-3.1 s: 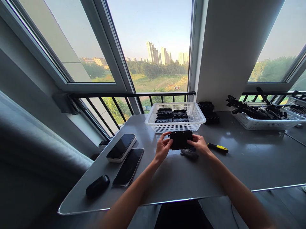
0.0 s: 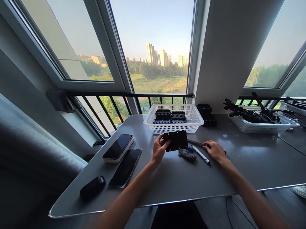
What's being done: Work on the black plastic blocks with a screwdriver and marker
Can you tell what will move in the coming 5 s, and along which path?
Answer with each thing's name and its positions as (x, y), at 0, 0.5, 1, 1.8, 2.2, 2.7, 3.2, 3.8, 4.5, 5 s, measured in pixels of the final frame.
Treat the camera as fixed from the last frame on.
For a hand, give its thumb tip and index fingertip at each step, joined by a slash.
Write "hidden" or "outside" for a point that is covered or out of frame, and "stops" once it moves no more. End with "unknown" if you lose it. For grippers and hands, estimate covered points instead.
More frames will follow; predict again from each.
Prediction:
metal file with yellow and black handle: (207, 146) (207, 132) (190, 137) (187, 143) (189, 141) (191, 140) (191, 140) (194, 138) (195, 137) (189, 142)
left hand: (171, 141)/(168, 136) (173, 138)/(168, 135) (175, 141)/(170, 138) (177, 142)/(172, 140) (176, 142)/(171, 139) stops
right hand: (205, 147)/(203, 145) (209, 132)/(207, 141) (190, 137)/(195, 143) (186, 141)/(192, 145) (188, 140)/(194, 144) (191, 138)/(197, 143) (191, 138)/(198, 143) (193, 136)/(200, 142) (194, 136)/(199, 142) (188, 140)/(194, 145)

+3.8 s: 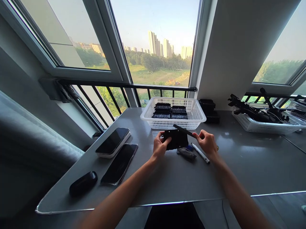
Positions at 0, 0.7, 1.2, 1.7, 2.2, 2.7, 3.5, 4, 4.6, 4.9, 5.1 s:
flat black plastic block: (175, 139) (175, 140) (176, 141) (177, 142) (180, 143) (179, 142) (173, 137) (180, 145) (174, 142) stops
metal file with yellow and black handle: (195, 136) (195, 135) (188, 140) (186, 141) (195, 132) (196, 134) (189, 138) (193, 135) (183, 144) stops
left hand: (172, 137)/(167, 134) (172, 137)/(167, 133) (173, 139)/(168, 134) (174, 139)/(170, 135) (176, 141)/(172, 137) (175, 139)/(171, 132) (166, 133)/(165, 133) (181, 143)/(178, 135) (176, 140)/(172, 136) stops
right hand: (194, 134)/(200, 140) (194, 134)/(200, 140) (188, 137)/(194, 143) (187, 138)/(192, 143) (189, 135)/(194, 131) (190, 136)/(190, 137) (185, 142)/(187, 132) (188, 138)/(188, 132) (181, 142)/(185, 152) stops

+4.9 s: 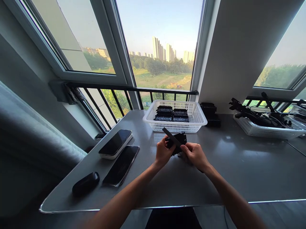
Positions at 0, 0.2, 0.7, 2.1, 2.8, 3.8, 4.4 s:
metal file with yellow and black handle: (183, 148) (183, 147) (186, 144) (193, 140) (195, 140) (191, 145) (191, 144)
left hand: (178, 143)/(174, 138) (178, 143)/(173, 139) (175, 141)/(172, 138) (171, 138)/(163, 131) (173, 138)/(166, 134) (179, 143)/(172, 139) (178, 142)/(172, 139)
right hand: (181, 146)/(185, 156) (182, 146)/(184, 156) (186, 142)/(189, 152) (190, 139)/(191, 145) (186, 143)/(189, 141) (187, 142)/(192, 146) (187, 141)/(193, 145)

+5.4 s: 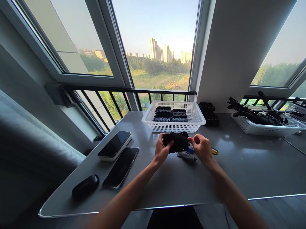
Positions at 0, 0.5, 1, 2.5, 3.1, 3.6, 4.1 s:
metal file with yellow and black handle: (192, 141) (192, 142) (191, 142) (194, 139) (188, 144) (186, 147) (186, 147)
right hand: (190, 138)/(195, 143) (189, 139)/(194, 144) (188, 139)/(193, 144) (192, 137)/(190, 144) (185, 143)/(187, 152) stops

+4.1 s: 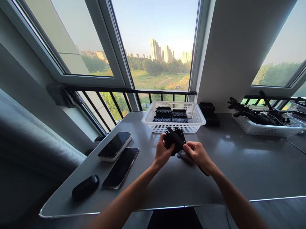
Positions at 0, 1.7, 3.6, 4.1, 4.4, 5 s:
metal file with yellow and black handle: (186, 147) (198, 141) (193, 147) (193, 147) (198, 142) (200, 142)
right hand: (185, 144)/(187, 153) (190, 140)/(196, 141) (185, 144)/(190, 152) (186, 144)/(191, 152) (192, 140)/(198, 149) (194, 140)/(198, 147)

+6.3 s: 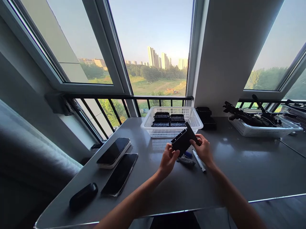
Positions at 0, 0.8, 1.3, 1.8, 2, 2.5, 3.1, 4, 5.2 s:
flat black plastic block: (183, 142) (179, 148) (177, 144) (174, 148) (173, 147) (173, 151) (173, 150) (173, 150) (178, 156)
metal file with yellow and black handle: (197, 141) (189, 152) (194, 149) (190, 151) (193, 148) (193, 153) (193, 151) (192, 151) (189, 152)
left hand: (180, 150)/(173, 149) (182, 155)/(183, 154) (177, 149)/(176, 146) (174, 148)/(166, 139) (173, 147)/(161, 137) (174, 150)/(161, 143) (171, 149)/(160, 145) (173, 149)/(162, 146) (179, 156)/(175, 152)
right hand: (190, 140)/(192, 139) (180, 156)/(177, 143) (188, 150)/(182, 144) (185, 154)/(180, 147) (187, 148)/(187, 147) (184, 149)/(192, 154) (186, 147)/(194, 153) (184, 149)/(191, 151) (180, 153)/(186, 154)

